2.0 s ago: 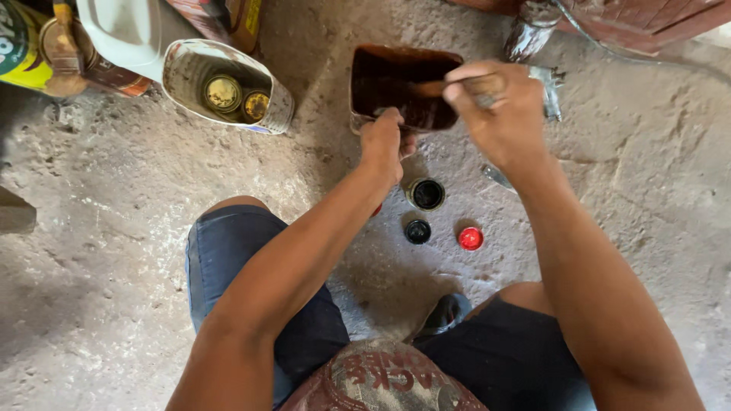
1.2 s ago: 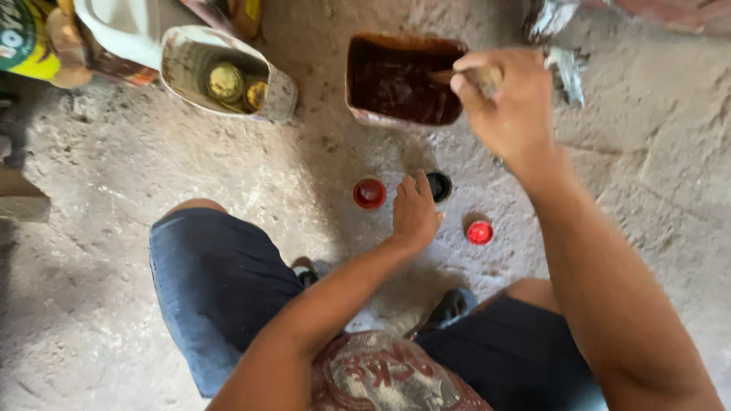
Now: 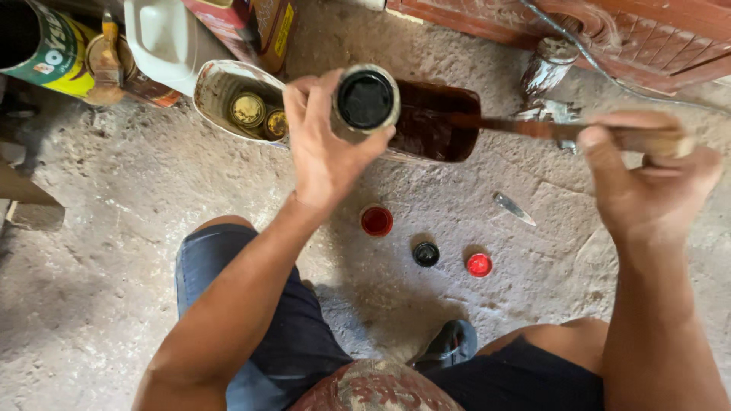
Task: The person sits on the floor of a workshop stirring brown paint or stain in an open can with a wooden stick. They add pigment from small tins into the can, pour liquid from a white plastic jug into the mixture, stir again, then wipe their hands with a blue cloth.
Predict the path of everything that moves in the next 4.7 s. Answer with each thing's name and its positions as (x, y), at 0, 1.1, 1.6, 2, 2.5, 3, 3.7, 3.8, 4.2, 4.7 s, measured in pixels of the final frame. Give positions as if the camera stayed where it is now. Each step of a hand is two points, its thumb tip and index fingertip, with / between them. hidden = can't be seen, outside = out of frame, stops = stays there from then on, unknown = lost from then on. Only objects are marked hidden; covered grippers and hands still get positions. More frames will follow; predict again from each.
wooden stirring stick: (565, 131) (511, 194) (490, 176) (536, 102) (528, 145) (526, 130) (563, 84) (565, 95) (495, 112) (483, 128)
small tin of black pigment: (365, 100) (391, 109) (384, 105) (378, 100) (378, 99) (379, 102) (370, 97) (362, 95) (343, 97) (341, 101)
left hand: (387, 131)/(340, 73) (401, 133)/(368, 77) (395, 125)/(360, 73) (392, 121)/(351, 71) (390, 126)/(351, 71) (392, 124)/(354, 71) (383, 122)/(342, 69) (376, 121)/(332, 68) (361, 122)/(312, 70) (360, 128)/(313, 76)
right hand: (606, 130)/(609, 121) (493, 231)/(504, 198) (529, 217)/(541, 196) (676, 126)/(660, 117) (628, 190)/(622, 175) (595, 182)/(589, 162) (698, 105)/(677, 111) (673, 101)/(655, 107) (491, 113)/(496, 108) (481, 127)/(486, 118)

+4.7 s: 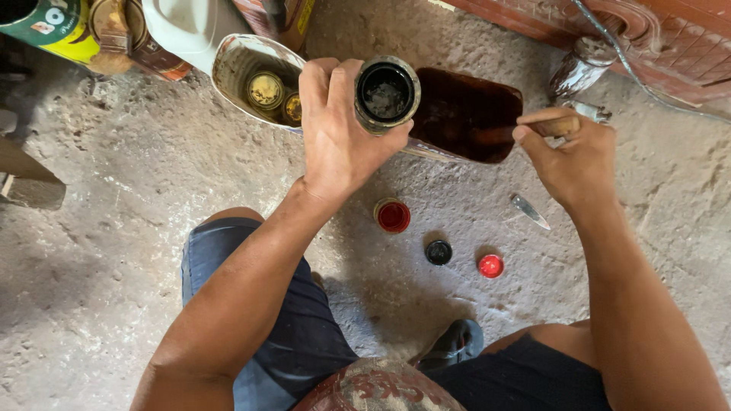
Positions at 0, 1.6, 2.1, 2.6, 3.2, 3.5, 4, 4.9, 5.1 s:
small tin of black pigment: (386, 94) (467, 229) (479, 215) stops
gold tin lid with red underside: (490, 266) (490, 266) (490, 266) (490, 267) (414, 230) (394, 220) (390, 222) (399, 222) (400, 219)
gold tin lid with black underside: (439, 251) (439, 251) (439, 251) (439, 251) (439, 251) (439, 251) (439, 253) (482, 215) (481, 215)
left hand: (401, 123)/(361, 64) (458, 256)/(464, 206) (473, 235)/(477, 197) (459, 246)/(473, 209) (383, 199)/(374, 177) (392, 230)/(369, 200) (386, 226)/(366, 220) (391, 245)/(400, 210) (392, 239)/(402, 207)

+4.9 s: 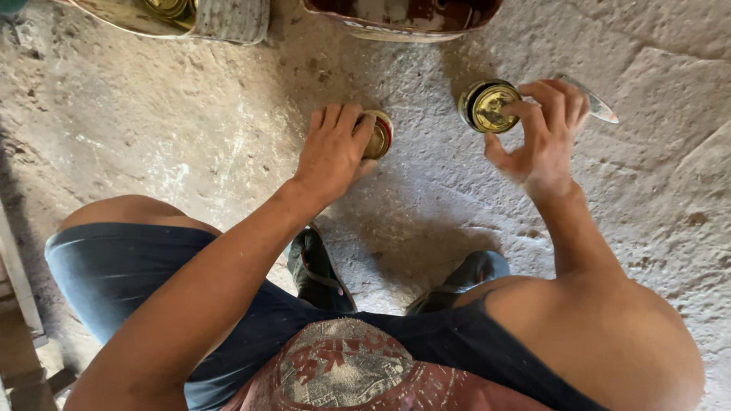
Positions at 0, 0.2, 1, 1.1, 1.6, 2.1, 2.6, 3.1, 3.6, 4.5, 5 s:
small tin of black pigment: (488, 106) (488, 106) (485, 102) (487, 104) (481, 103) (237, 85) outside outside outside outside outside
small tin of red pigment: (373, 135) (374, 132) (371, 133) (380, 137) (379, 129) outside outside outside outside outside outside
gold tin lid with red underside: (373, 136) (375, 132) (371, 133) (352, 122) (228, 51) outside outside outside outside outside outside
gold tin lid with black underside: (496, 108) (495, 108) (487, 102) (488, 103) (487, 106) (265, 95) outside outside outside outside outside
cut-open white plastic container: (177, 18) (177, 18) (177, 18) (177, 18) (177, 18) (177, 18) (177, 18) (177, 18) (177, 18) outside outside
white plastic jug: outside outside outside outside outside outside outside outside hidden (383, 126) (376, 140)
green jug cap: hidden hidden hidden hidden hidden hidden hidden hidden hidden (350, 85) (361, 95)
left hand: (369, 168)/(371, 119) (370, 160)/(373, 114) (364, 123)/(347, 81) (383, 109)/(375, 80) (374, 134)/(376, 103) outside outside outside unknown
right hand: (491, 129)/(509, 110) (495, 121)/(522, 103) (492, 108)/(504, 69) (483, 96)/(506, 65) (482, 133)/(493, 73) (293, 133)/(218, 29) (140, 8)/outside (513, 15)/outside unknown

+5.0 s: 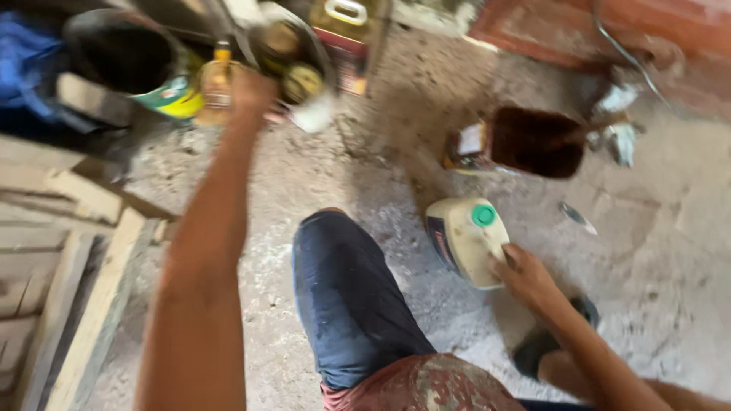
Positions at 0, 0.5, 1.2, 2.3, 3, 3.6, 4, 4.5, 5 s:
small tin of black pigment: (302, 85) (290, 74) stops
gold tin lid with black underside: (302, 82) (290, 73) stops
white plastic jug: (468, 242) (540, 260) (578, 249) (618, 250) (650, 234) (654, 237) stops
green jug cap: (483, 215) (509, 234) (542, 227) (502, 142) (501, 140) (504, 140) (503, 140) (492, 130) (491, 129)
left hand: (281, 103)/(269, 97) (400, 155)/(408, 123) (551, 243)/(532, 227) (513, 154)/(503, 121) (512, 152)/(498, 122) (515, 152)/(501, 122) (514, 152)/(500, 123) (505, 139)/(490, 121) (504, 135)/(488, 119)
right hand: (492, 263)/(496, 255) (561, 271)/(558, 251) (596, 258)/(592, 240) (624, 214)/(620, 205) (621, 180)/(632, 191) (623, 180)/(640, 198) (619, 178)/(634, 190) (623, 181)/(630, 186) (624, 180)/(635, 183)

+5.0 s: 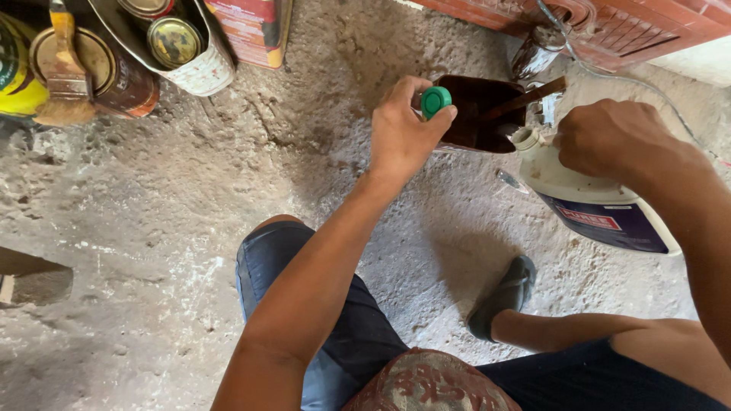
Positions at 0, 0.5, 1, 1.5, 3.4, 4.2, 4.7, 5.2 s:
open rectangular can of brown stain: (480, 114) (480, 114) (480, 114) (480, 114) (480, 114) (464, 114) (456, 104) (438, 86)
wooden stirring stick: (523, 100) (523, 100) (523, 100) (523, 100) (509, 95) (531, 95) (515, 101) (517, 77)
white plastic jug: (594, 196) (523, 210) (331, 133) (316, 116) stops
green jug cap: (435, 103) (378, 78) (289, 68) (276, 73) (309, 66) stops
left hand: (450, 108)/(430, 91) (397, 83)/(371, 59) (308, 73)/(280, 60) (290, 88)/(269, 65) outside (462, 128)/(461, 139) (446, 126)/(442, 123) (425, 104)/(413, 103)
right hand: (564, 145)/(572, 147) (543, 205)/(555, 211) (346, 145)/(351, 138) (450, 238)/(440, 213) (504, 92)/(515, 89) (518, 101)/(520, 94) (508, 106)/(508, 99) (508, 79)/(511, 71)

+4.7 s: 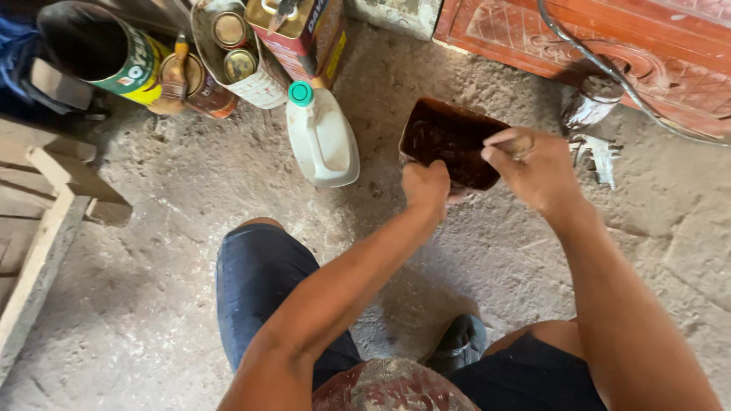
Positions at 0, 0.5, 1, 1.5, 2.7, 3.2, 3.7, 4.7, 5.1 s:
open rectangular can of brown stain: (452, 144) (440, 124) (464, 124) (478, 124) (470, 126) stops
wooden stirring stick: (505, 147) (497, 121) (498, 134) (529, 114) (563, 148) (520, 127) (360, 74) (353, 80) (355, 83)
white plastic jug: (322, 137) (322, 137) (322, 137) (322, 137) (322, 137) (307, 122) stops
green jug cap: (300, 92) (300, 92) (300, 92) (300, 92) (300, 92) (292, 74) (308, 76) stops
left hand: (442, 164)/(444, 161) (426, 140)/(420, 138) (454, 145)/(441, 151) (471, 144)/(443, 151) (405, 129)/(389, 119) (313, 120)/(280, 82) (323, 118)/(296, 90) stops
right hand: (492, 151)/(496, 144) (485, 122)/(491, 115) (508, 133)/(513, 131) (529, 123)/(537, 112) (626, 186)/(634, 186) (593, 203)/(610, 204) (391, 70)/(399, 67) (379, 76)/(381, 72) (382, 78)/(384, 74)

